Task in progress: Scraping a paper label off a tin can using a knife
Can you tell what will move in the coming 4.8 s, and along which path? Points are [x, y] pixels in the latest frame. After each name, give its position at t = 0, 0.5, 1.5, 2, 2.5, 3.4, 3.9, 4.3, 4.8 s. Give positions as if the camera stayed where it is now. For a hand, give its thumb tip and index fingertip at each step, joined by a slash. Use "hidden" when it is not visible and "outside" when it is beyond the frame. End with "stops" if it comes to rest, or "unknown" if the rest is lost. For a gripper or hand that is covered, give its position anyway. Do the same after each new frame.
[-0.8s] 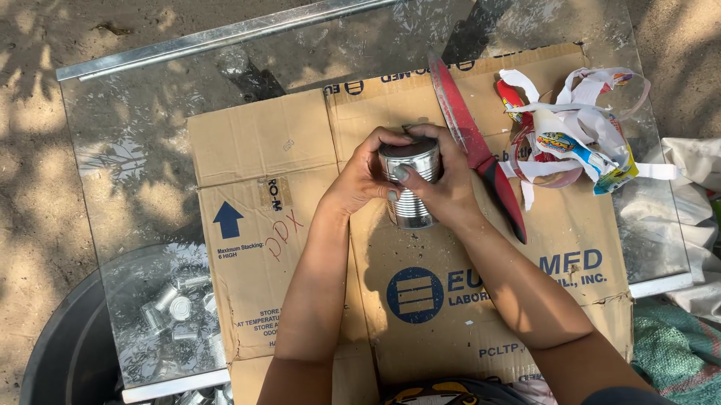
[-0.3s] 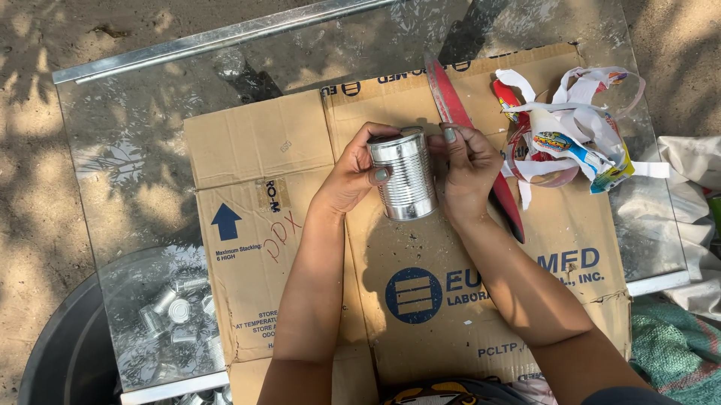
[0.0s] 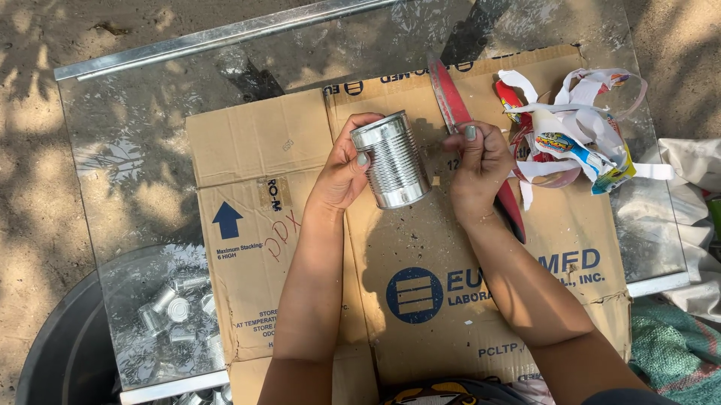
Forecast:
bare ribbed silver tin can: [391, 161] [378, 149] [388, 158] [400, 168] [397, 165] [382, 151] [383, 149] [384, 139] [370, 156]
left hand: [367, 158]/[378, 116] [363, 150]/[363, 109] [383, 166]/[375, 109] [397, 182]/[387, 126] [378, 155]/[388, 115] [371, 146]/[370, 105] [367, 153]/[364, 98] [357, 138]/[366, 112] [338, 161]/[345, 145]
right hand: [474, 126]/[456, 130] [404, 168]/[408, 124] [426, 164]/[414, 114] [406, 166]/[424, 111] [438, 145]/[435, 114] [409, 181]/[409, 121] [416, 193]/[416, 121] [423, 175]/[411, 124] [407, 184]/[398, 154]

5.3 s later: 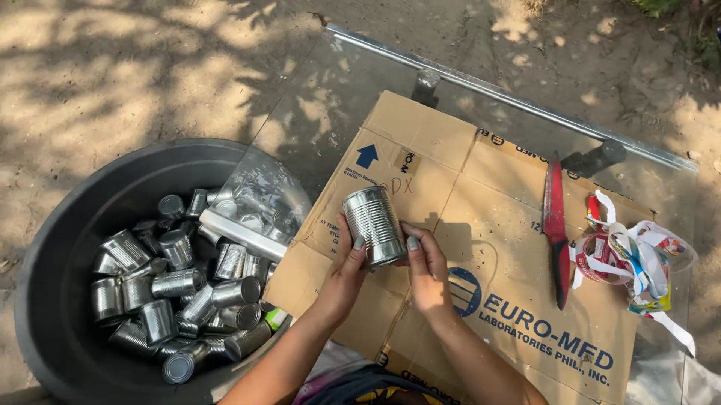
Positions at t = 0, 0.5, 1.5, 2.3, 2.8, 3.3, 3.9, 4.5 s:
bare ribbed silver tin can: [374, 226] [310, 243] [272, 223] hidden hidden [302, 200] stops
left hand: [363, 238]/[338, 213] [302, 255]/[274, 237] [250, 244]/[235, 239] [251, 266]/[254, 267] [275, 234]/[271, 234] [288, 237]/[282, 235] [325, 220]/[299, 209] [296, 224]/[282, 217]
right hand: [416, 241]/[405, 226] [338, 253]/[329, 238] [305, 221]/[310, 204] unknown

